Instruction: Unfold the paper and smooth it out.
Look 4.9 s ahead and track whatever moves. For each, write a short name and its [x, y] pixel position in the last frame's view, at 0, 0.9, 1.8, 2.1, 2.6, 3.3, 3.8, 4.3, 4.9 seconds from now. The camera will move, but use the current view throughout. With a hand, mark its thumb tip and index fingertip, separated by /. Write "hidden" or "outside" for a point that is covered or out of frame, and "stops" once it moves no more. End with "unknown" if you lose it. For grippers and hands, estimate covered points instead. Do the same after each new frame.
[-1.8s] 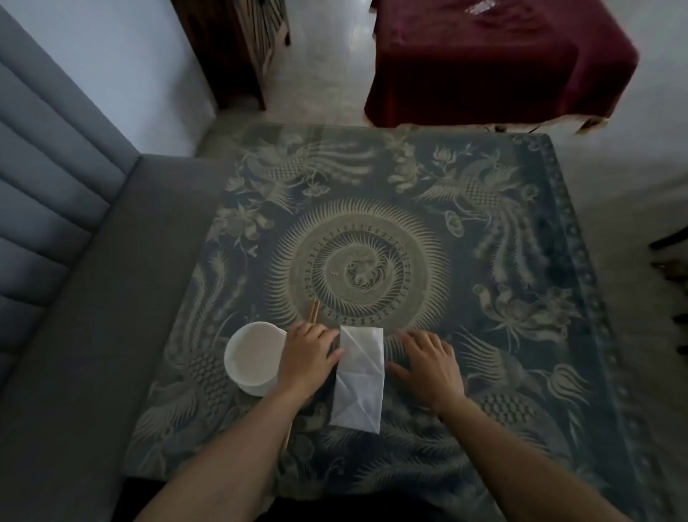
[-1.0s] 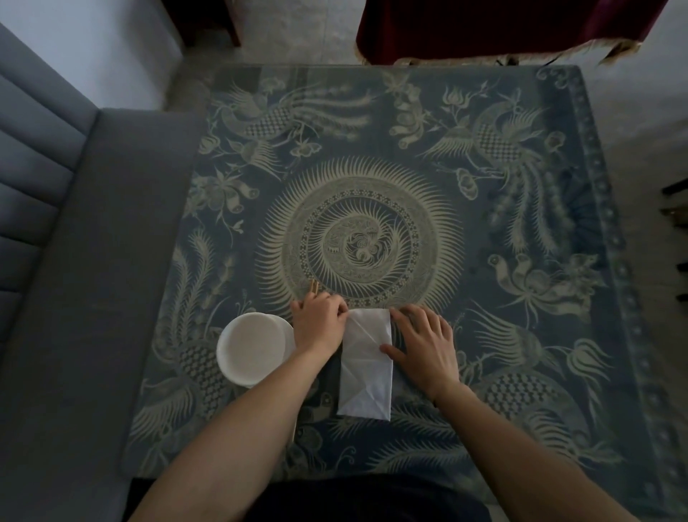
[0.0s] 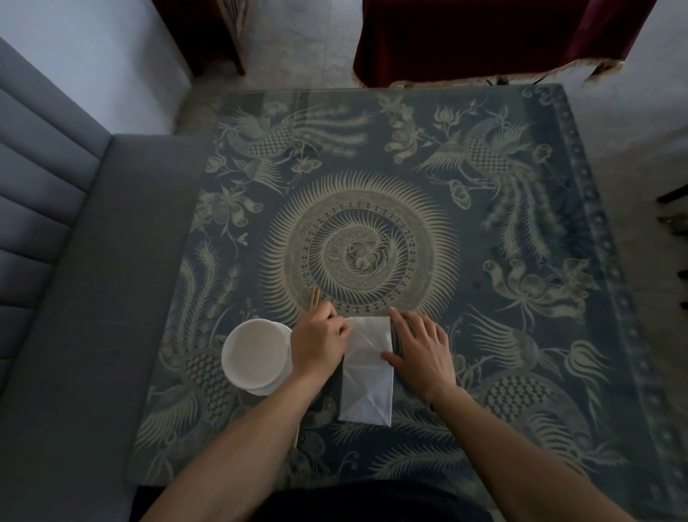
white paper napkin: [367, 370] [367, 370] [367, 378] [370, 380] [396, 371] [411, 369] [407, 365] stops
left hand: [346, 327]/[338, 332] [343, 316]/[342, 318] [372, 327]/[371, 328] [383, 318]/[385, 323] [382, 375]/[380, 341] [391, 384]/[381, 336] [400, 381]/[395, 332] [384, 371]/[372, 328] [400, 372]/[394, 339]
right hand: [382, 354]/[395, 307] [384, 357]/[391, 321] [358, 351]/[380, 342] [372, 343]/[388, 346] [434, 345]/[434, 354] [462, 337]/[466, 320] [404, 388]/[414, 334] [441, 352]/[453, 315] [408, 384]/[410, 347]

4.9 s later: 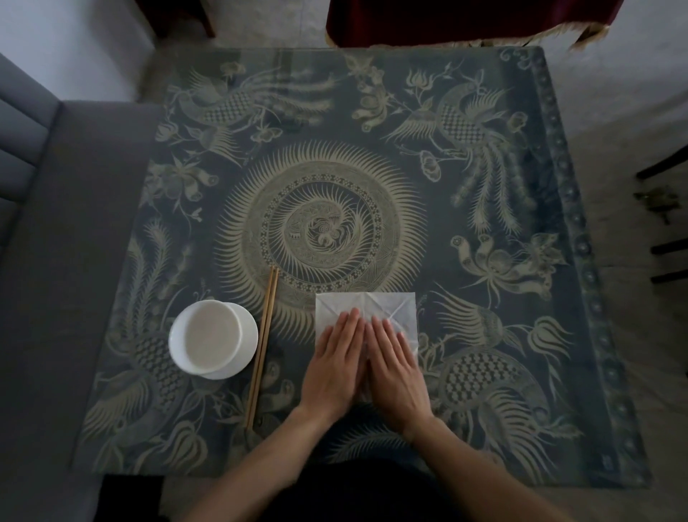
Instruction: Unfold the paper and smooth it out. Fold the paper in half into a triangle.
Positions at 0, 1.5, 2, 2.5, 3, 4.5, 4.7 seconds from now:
white paper napkin: [364, 339] [364, 339] [368, 344] [364, 349] [403, 361] [380, 367] [380, 367]
left hand: [361, 352]/[356, 319] [322, 302]/[314, 287] [322, 299]/[319, 298] [339, 310]/[337, 310] [388, 363]/[382, 365] [359, 403]/[359, 357] [354, 410]/[353, 364]
right hand: [369, 363]/[372, 326] [396, 385]/[391, 348] [391, 392]/[382, 356] [377, 380]/[375, 346] [409, 407]/[402, 372] [372, 364]/[381, 322] [371, 371]/[387, 320]

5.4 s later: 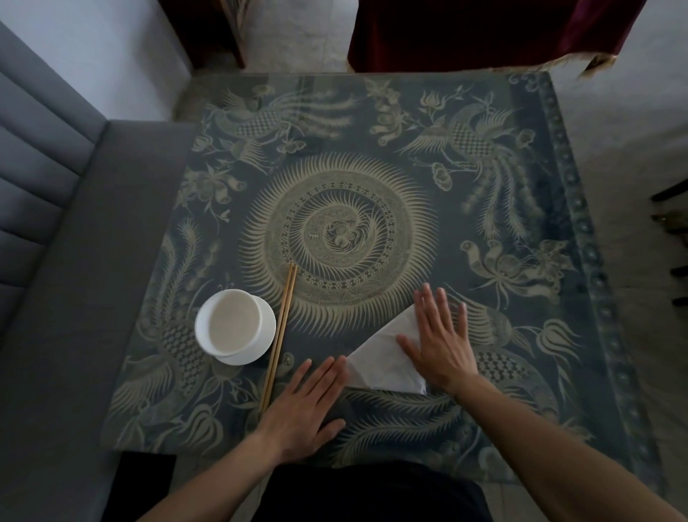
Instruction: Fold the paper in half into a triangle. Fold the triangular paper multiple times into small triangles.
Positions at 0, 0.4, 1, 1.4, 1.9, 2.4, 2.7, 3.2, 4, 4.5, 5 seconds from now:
white paper napkin: [389, 361] [389, 361] [389, 361] [389, 361] [389, 361] [395, 351] [398, 349] [408, 341] [410, 344] [404, 349] [394, 352]
left hand: [345, 413]/[343, 364] [373, 396]/[371, 351] [343, 415]/[341, 371] [369, 348]/[365, 317] [428, 302]/[426, 287] [423, 294]/[427, 297] [430, 296]/[430, 297] [426, 287]/[430, 282] [397, 323]/[403, 317] [372, 355]/[379, 345] [369, 377]/[370, 372]
right hand: [396, 335]/[416, 294] [380, 358]/[399, 320] [398, 363]/[425, 316] [423, 359]/[433, 326] [401, 409]/[396, 380] [402, 412]/[400, 378] [406, 408]/[401, 377] [421, 392]/[414, 364] [418, 386]/[415, 355] [416, 392]/[417, 363] [408, 384]/[416, 346]

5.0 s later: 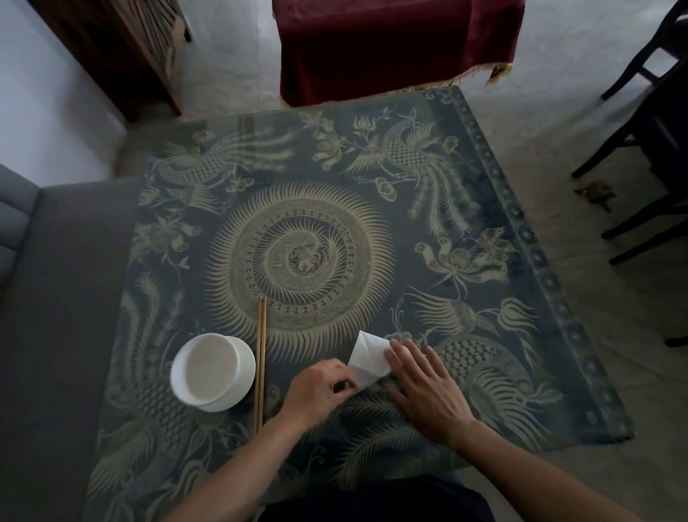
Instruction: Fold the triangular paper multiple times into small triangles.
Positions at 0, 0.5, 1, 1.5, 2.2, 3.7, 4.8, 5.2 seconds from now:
white paper napkin: [372, 360] [370, 362] [378, 358] [378, 358] [378, 358] [378, 358] [380, 362] [354, 353]
left hand: [355, 390]/[356, 385] [347, 410]/[351, 402] [370, 364]/[371, 332] [369, 370]/[367, 335] [365, 381]/[358, 345] [378, 383]/[374, 342] [374, 355]/[377, 343] [355, 363]/[334, 353]
right hand: [394, 388]/[394, 350] [394, 393]/[396, 353] [381, 384]/[388, 345] [412, 380]/[419, 343] [370, 378]/[371, 337] [386, 391]/[393, 349] [402, 386]/[399, 361] [372, 366]/[367, 339]

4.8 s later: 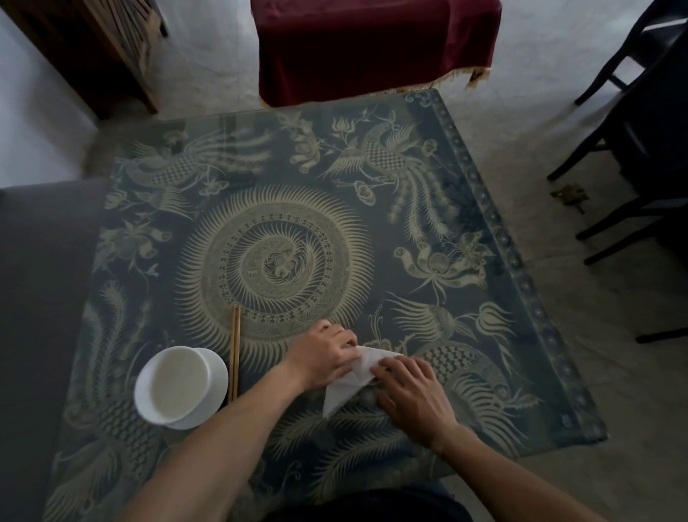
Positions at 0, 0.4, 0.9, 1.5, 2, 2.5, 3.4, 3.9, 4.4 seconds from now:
white paper napkin: [356, 373] [330, 365] [319, 367] [320, 361] [318, 361] [323, 354] [339, 369] [347, 371] [347, 371]
left hand: [352, 365]/[355, 351] [333, 374]/[311, 363] [308, 356]/[299, 343] [315, 323]/[310, 319] [318, 336]/[318, 328] [319, 330]/[312, 329] [335, 355]/[332, 351] [336, 386]/[340, 378] [344, 387]/[340, 375]
right hand: [381, 396]/[377, 370] [350, 376]/[345, 348] [349, 393]/[336, 364] [345, 403]/[333, 373] [340, 394]/[330, 367] [349, 397]/[338, 372] [362, 406]/[349, 378] [379, 412]/[368, 382] [388, 414]/[373, 392]

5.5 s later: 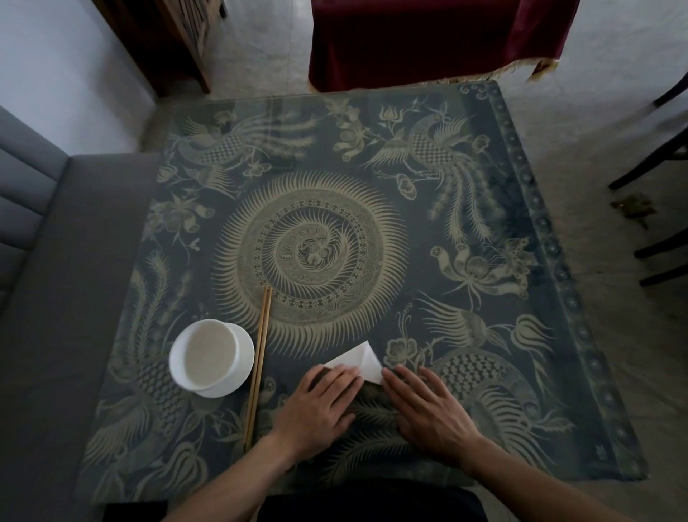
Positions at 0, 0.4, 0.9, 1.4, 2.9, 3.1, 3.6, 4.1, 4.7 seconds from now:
white paper napkin: [360, 362] [360, 362] [360, 362] [360, 362] [360, 362] [360, 362] [358, 363] [358, 358] [340, 318]
left hand: [352, 416]/[356, 378] [361, 407]/[354, 362] [332, 409]/[326, 367] [330, 410]/[329, 372] [336, 406]/[332, 362] [336, 405]/[332, 361] [342, 362]/[333, 349] [344, 357]/[338, 352] [337, 319]/[332, 314]
right hand: [399, 418]/[388, 381] [372, 419]/[375, 371] [371, 418]/[375, 369] [339, 409]/[338, 362] [392, 420]/[389, 374] [392, 419]/[389, 374] [365, 353]/[363, 328] [354, 356]/[351, 331] [350, 315]/[352, 308]

